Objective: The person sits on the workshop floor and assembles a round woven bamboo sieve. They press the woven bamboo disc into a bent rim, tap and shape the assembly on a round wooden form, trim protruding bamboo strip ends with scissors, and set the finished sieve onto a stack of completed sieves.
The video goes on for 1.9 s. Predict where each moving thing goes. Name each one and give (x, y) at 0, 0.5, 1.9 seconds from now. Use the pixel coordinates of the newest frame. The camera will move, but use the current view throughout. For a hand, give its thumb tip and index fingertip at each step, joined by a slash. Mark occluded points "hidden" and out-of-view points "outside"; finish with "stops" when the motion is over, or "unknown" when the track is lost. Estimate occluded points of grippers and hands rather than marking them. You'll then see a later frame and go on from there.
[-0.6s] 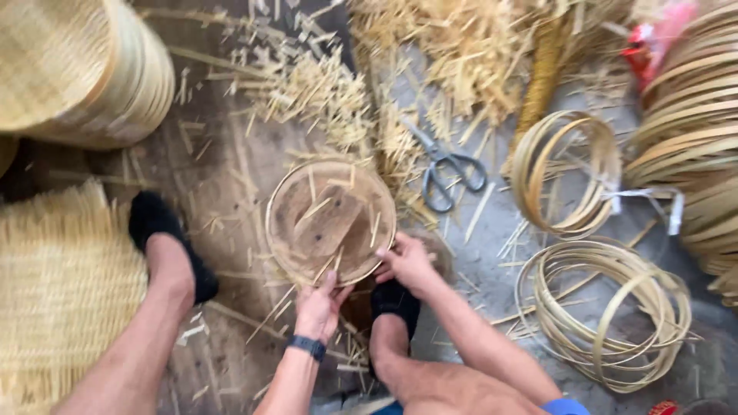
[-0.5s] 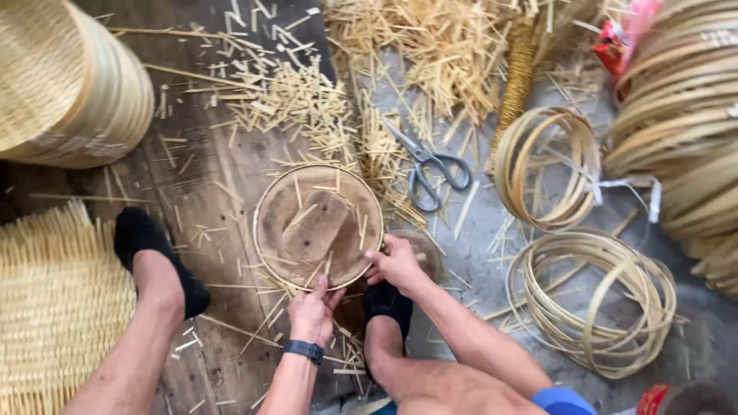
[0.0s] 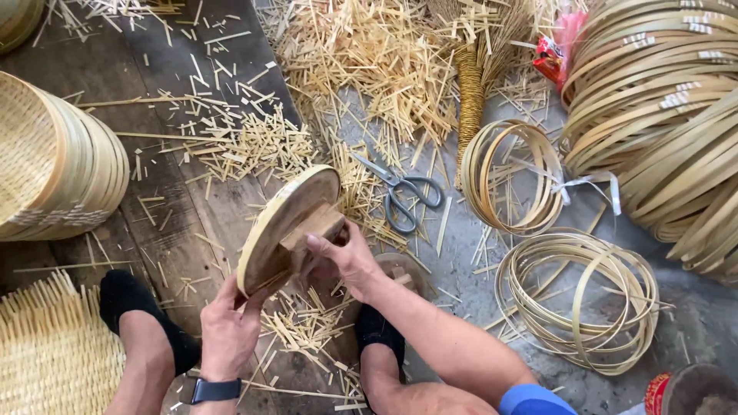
round woven bamboo sieve: (284, 227) (304, 216) (285, 242)
round wooden form with block handle: (297, 232) (314, 231) hidden
left hand: (263, 290)/(248, 270) (279, 226)/(273, 211) (227, 296)/(234, 288)
right hand: (308, 246)/(324, 218) (306, 251)/(329, 228) (337, 289)/(327, 290)

